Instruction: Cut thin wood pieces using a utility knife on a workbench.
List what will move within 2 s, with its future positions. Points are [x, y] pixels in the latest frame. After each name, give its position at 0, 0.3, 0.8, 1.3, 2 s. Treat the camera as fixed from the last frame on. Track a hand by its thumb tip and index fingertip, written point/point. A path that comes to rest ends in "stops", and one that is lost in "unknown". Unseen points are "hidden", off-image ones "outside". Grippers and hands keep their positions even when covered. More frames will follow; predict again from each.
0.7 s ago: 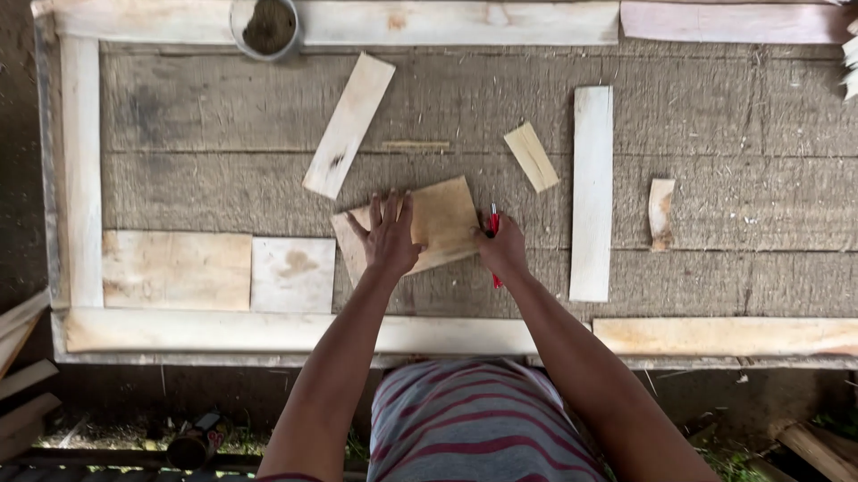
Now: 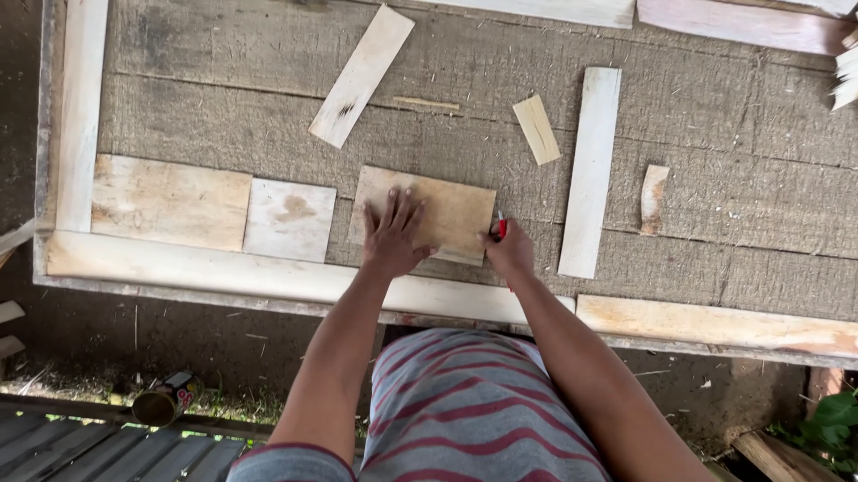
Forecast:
wide tan wood veneer piece: [422, 216] [424, 217] [419, 225] [414, 229] [406, 235]
red utility knife: [500, 238] [502, 236] [496, 242] [493, 261] [487, 270]
left hand: [436, 247]/[425, 201] [440, 246]/[427, 201] [429, 255]/[420, 216] [341, 227]/[341, 206] [325, 226]/[334, 219]
right hand: [481, 234]/[495, 234] [481, 235]/[497, 234] [477, 242]/[488, 240] [472, 254]/[483, 251] [469, 264]/[477, 256]

